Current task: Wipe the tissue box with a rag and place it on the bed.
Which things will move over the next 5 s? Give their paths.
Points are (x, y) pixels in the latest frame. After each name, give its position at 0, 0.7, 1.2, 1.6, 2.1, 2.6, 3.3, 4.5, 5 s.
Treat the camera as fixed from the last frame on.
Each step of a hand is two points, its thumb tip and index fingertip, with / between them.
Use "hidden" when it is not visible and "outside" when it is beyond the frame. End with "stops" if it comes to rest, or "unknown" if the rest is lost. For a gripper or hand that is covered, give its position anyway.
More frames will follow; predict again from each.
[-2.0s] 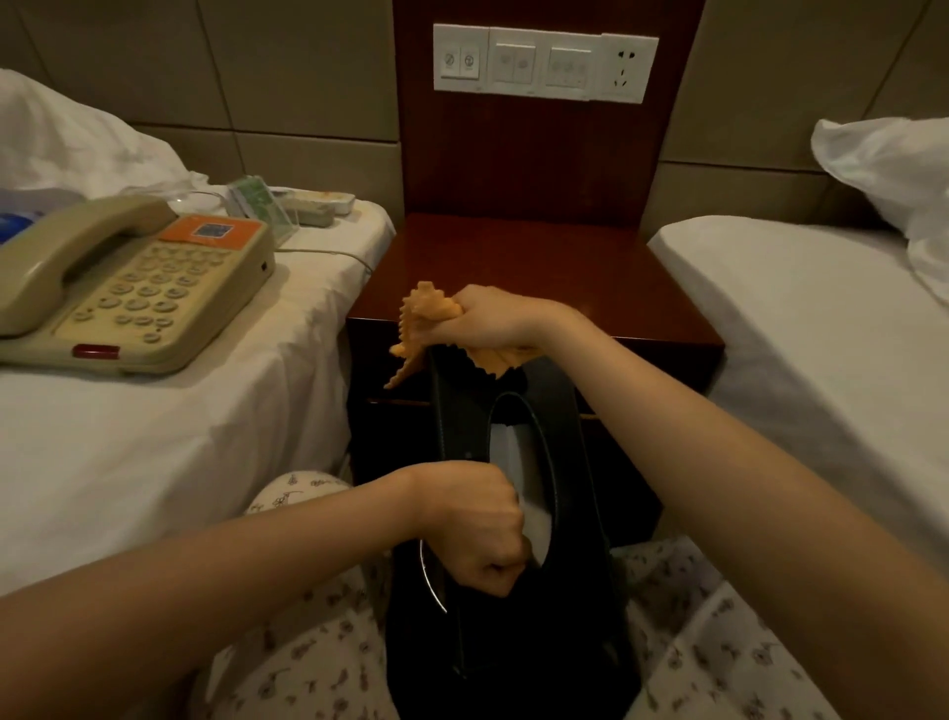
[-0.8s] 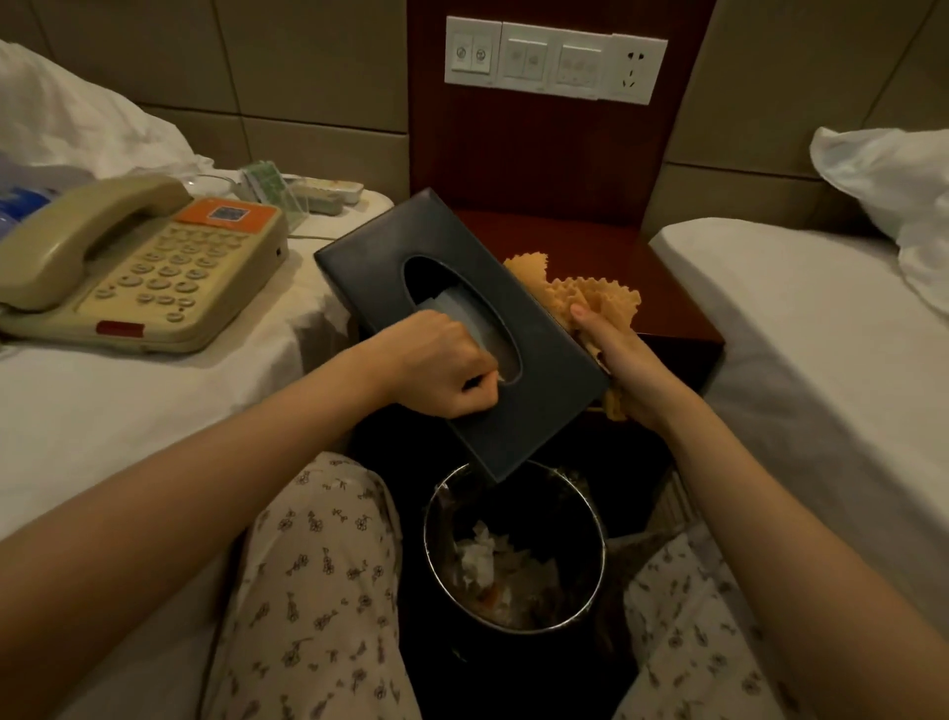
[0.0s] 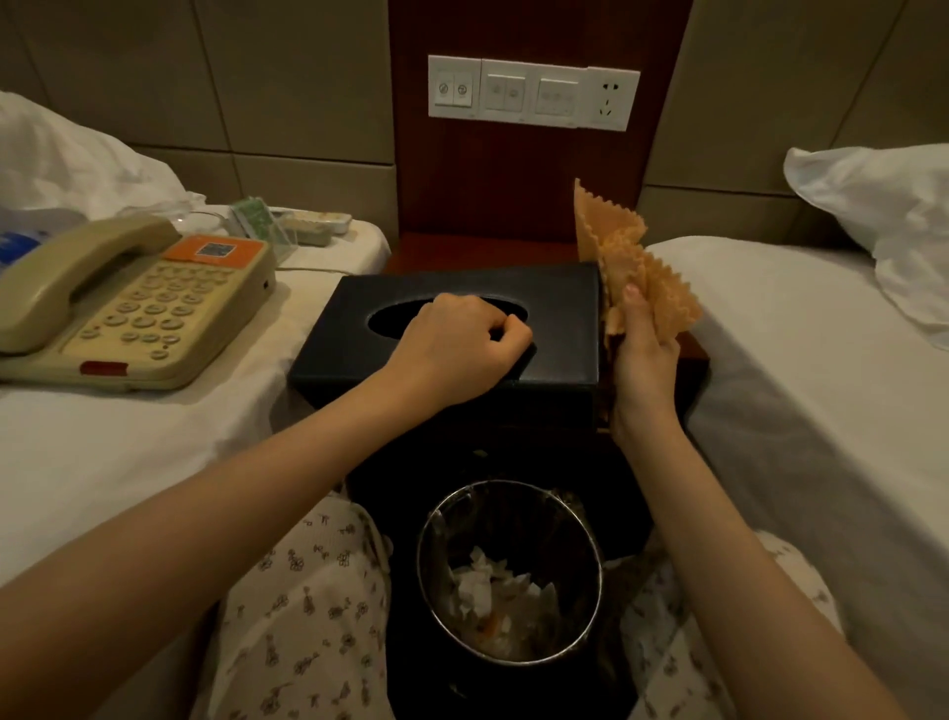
black tissue box: (449, 338) (492, 415) (450, 372) (435, 354) (503, 409) (486, 440) (453, 358) outside outside
orange rag: (629, 275) (636, 279) (556, 399) (527, 475) hidden hidden (623, 316) (333, 390) (118, 324)
left hand: (515, 312)/(476, 355) (561, 334)/(533, 339) (506, 284)/(483, 301) (487, 266)/(450, 282) (582, 311)/(576, 332) (566, 350)/(563, 381) (532, 358)/(499, 370) (135, 293)/(69, 362) outside
right hand: (624, 285)/(624, 274) (640, 292)/(620, 298) (534, 404)/(533, 382) (530, 435)/(484, 430) (512, 479)/(513, 487) (586, 376)/(526, 364) (587, 291)/(559, 307) (218, 231)/(255, 291) (75, 334)/(134, 308)

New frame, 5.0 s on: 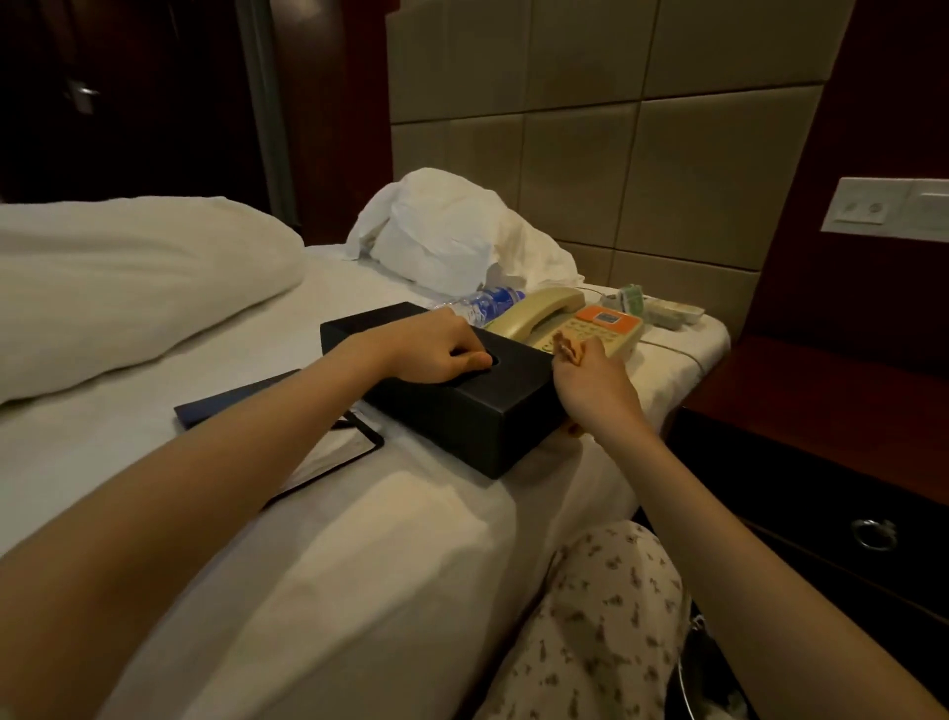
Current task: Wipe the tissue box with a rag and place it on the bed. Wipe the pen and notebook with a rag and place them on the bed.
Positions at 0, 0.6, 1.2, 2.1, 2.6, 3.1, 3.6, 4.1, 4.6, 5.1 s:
orange rag: (569, 350) (538, 310) (512, 318) (870, 583) (834, 654) (884, 674) (872, 684) (870, 661) (871, 673) (849, 667)
black pen: (341, 425) (341, 425) (373, 401) (835, 538) (846, 564) (916, 609) hidden hidden hidden (848, 629)
left hand: (490, 358)/(459, 377) (406, 354)/(422, 340) (431, 381)/(437, 372) (835, 489)/(859, 510) (841, 568)/(842, 568) (883, 646)/(881, 647) (853, 670)/(857, 661) (817, 670)/(832, 685) (832, 696)/(832, 701) (831, 629)/(821, 642)
right hand: (555, 349)/(575, 343) (533, 335)/(552, 289) (534, 321)/(529, 306) (887, 547)/(847, 523) (822, 589)/(803, 576) (899, 644)/(869, 643) (886, 661)/(865, 658) (909, 649)/(891, 654) (920, 671)/(896, 671) (900, 652)/(862, 651)

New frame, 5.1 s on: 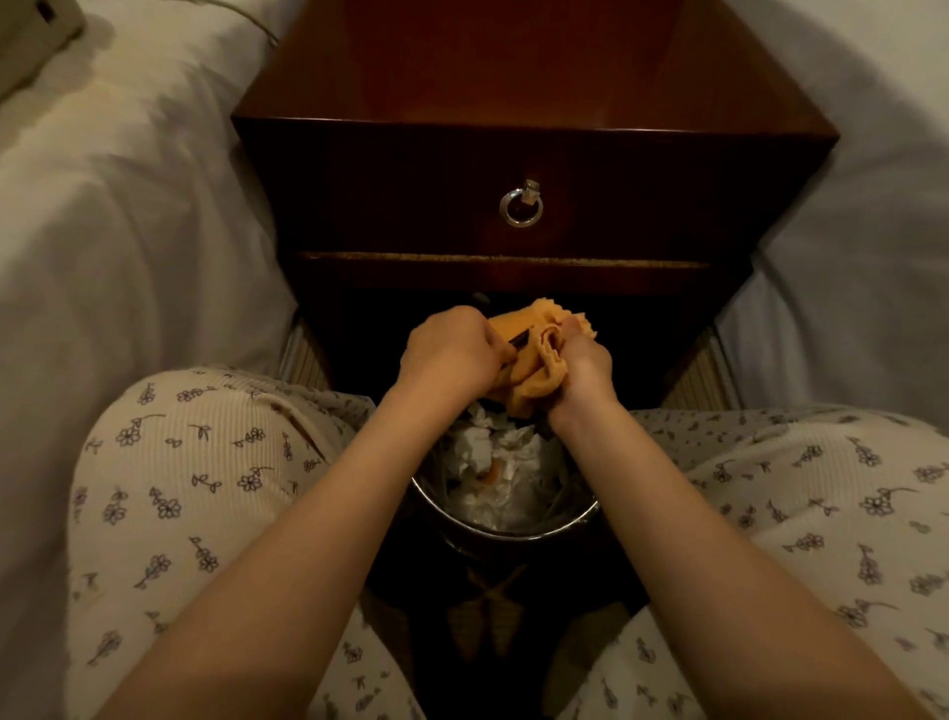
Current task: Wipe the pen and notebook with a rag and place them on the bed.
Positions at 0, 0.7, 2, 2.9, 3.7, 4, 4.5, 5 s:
orange rag: (534, 353) (517, 387) (551, 362) (276, 99) hidden hidden hidden hidden
black pen: (519, 340) (507, 313) (530, 341) (145, 95) outside outside outside outside
left hand: (510, 337)/(507, 353) (516, 324)/(511, 351) (500, 341)/(532, 315) unknown
right hand: (565, 318)/(541, 329) (530, 323)/(490, 342) (532, 310)/(518, 324) outside unknown

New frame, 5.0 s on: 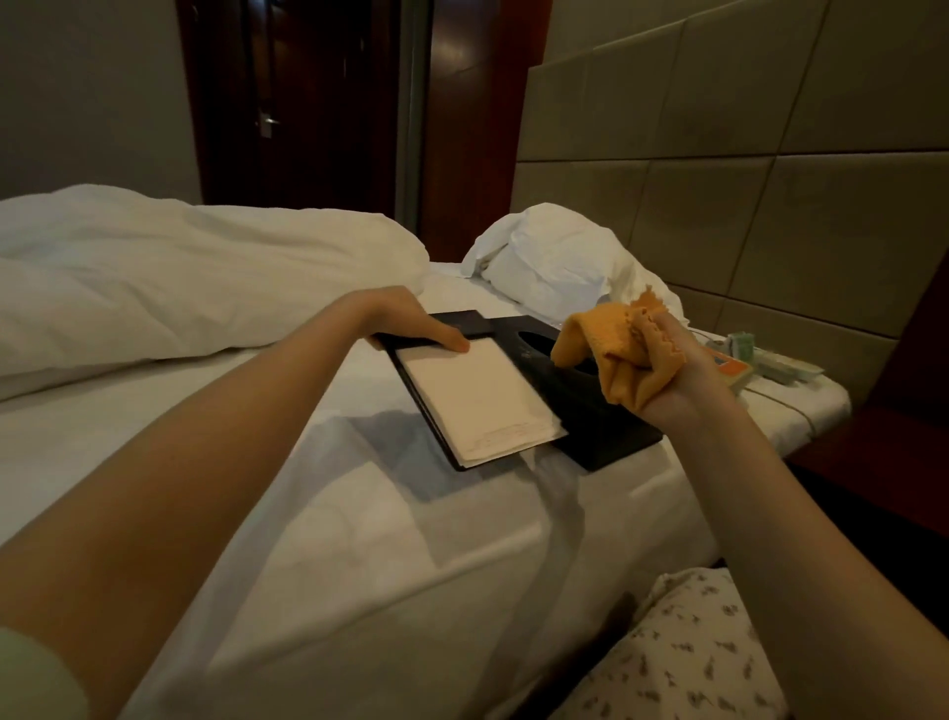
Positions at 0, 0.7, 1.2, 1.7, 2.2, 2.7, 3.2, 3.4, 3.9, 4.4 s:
orange rag: (620, 350) outside outside outside (941, 668) outside outside (907, 710) outside outside
notepad in black holder: (474, 392) (888, 540) outside outside outside outside outside outside (907, 717) (908, 702)
left hand: (464, 339)/(422, 326) (871, 449)/(795, 413) outside/(914, 568) (891, 621)/(915, 659) (905, 670)/(929, 703) (916, 684)/(914, 704) (873, 636)/(867, 647) (854, 636)/(852, 644) (834, 613)/(827, 621) (904, 630)/(935, 707)
right hand: (624, 285)/(604, 307) outside/(947, 417) outside outside (927, 645)/(946, 622) outside outside (879, 678)/(914, 664) outside (925, 661)/(899, 662)

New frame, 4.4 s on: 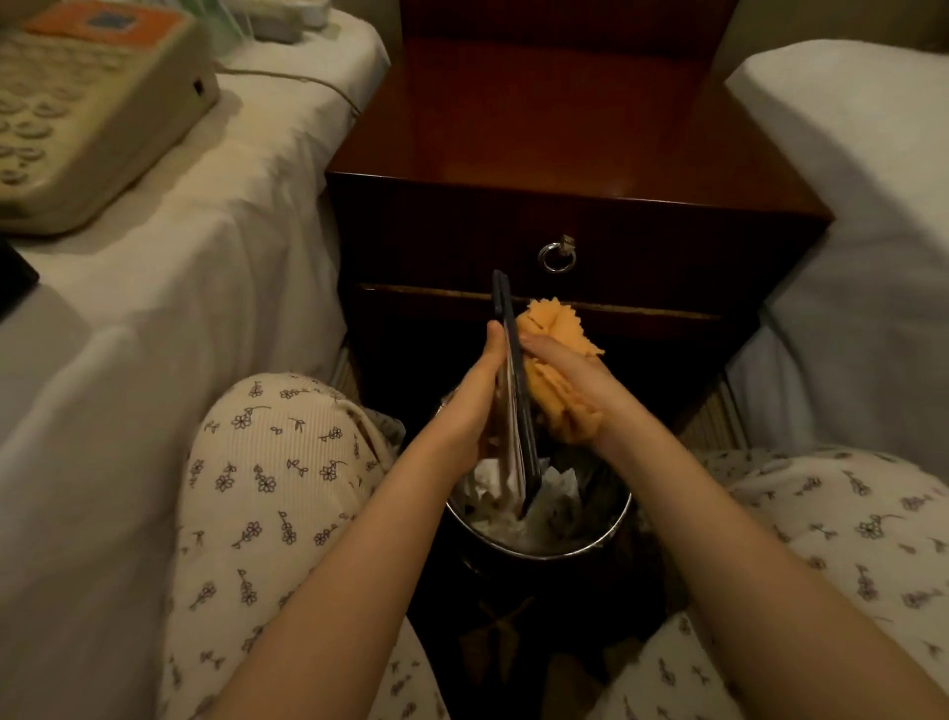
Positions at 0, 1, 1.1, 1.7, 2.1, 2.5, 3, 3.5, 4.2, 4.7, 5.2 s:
orange rag: (560, 368) (539, 362) (534, 360) (508, 396) (543, 397) (590, 357) (571, 368) (616, 331) (495, 173) outside hidden
notepad in black holder: (516, 398) (515, 452) (510, 448) (460, 402) (470, 386) (511, 412) (503, 419) (508, 385) (315, 219) outside hidden
left hand: (496, 316)/(533, 356) (496, 348)/(522, 380) (487, 344)/(519, 374) (449, 326)/(510, 356) (425, 319)/(478, 324) (508, 324)/(550, 368) (535, 352)/(550, 380) (493, 328)/(474, 352) (34, 78)/(121, 144) unknown
right hand: (516, 335)/(502, 344) (515, 353)/(511, 358) (510, 352)/(506, 357) (479, 386)/(476, 401) (512, 387)/(518, 403) (567, 342)/(581, 346) (546, 347)/(545, 345) (563, 311)/(559, 311) (408, 163)/(435, 177) outside unknown

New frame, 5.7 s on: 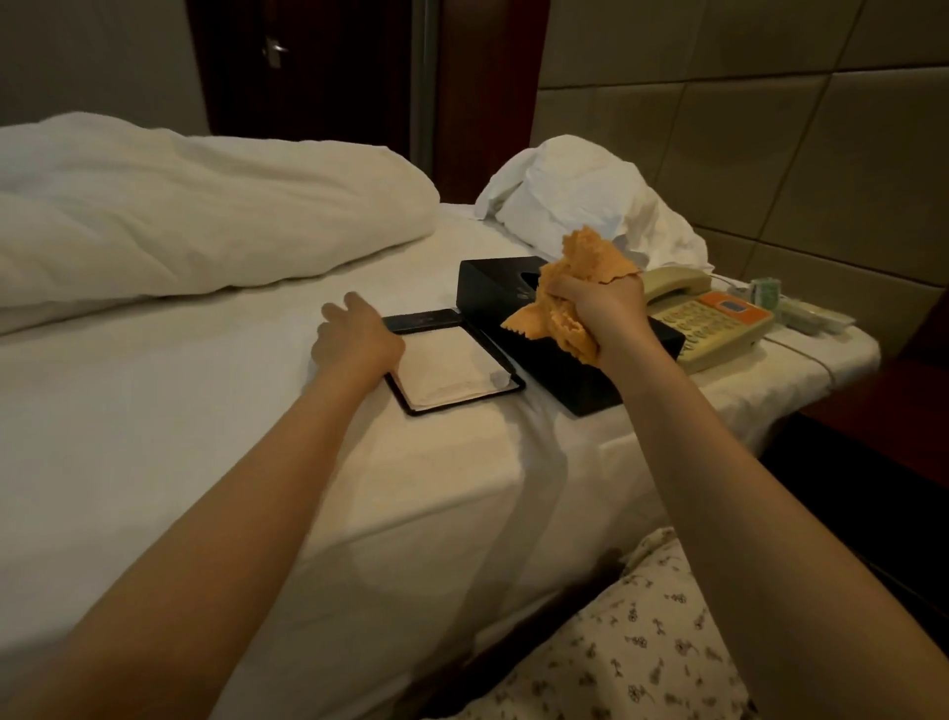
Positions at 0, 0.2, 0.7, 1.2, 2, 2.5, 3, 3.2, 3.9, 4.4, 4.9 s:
orange rag: (572, 294) (572, 291) (761, 314) outside (928, 663) (925, 654) (943, 657) (930, 651) (912, 660) (893, 636) (915, 644)
left hand: (381, 342)/(354, 316) (448, 294)/(435, 274) (701, 280)/(671, 269) (875, 427)/(887, 435) (946, 611)/(946, 602) (896, 581)/(901, 587) (902, 570)/(904, 574) (892, 565)/(897, 566) (872, 531)/(855, 554) (900, 571)/(902, 547) (895, 574)/(900, 560)
right hand: (542, 278)/(560, 266) (549, 270)/(567, 267) (794, 268)/(784, 259) outside outside/(927, 593) outside outside outside outside outside outside

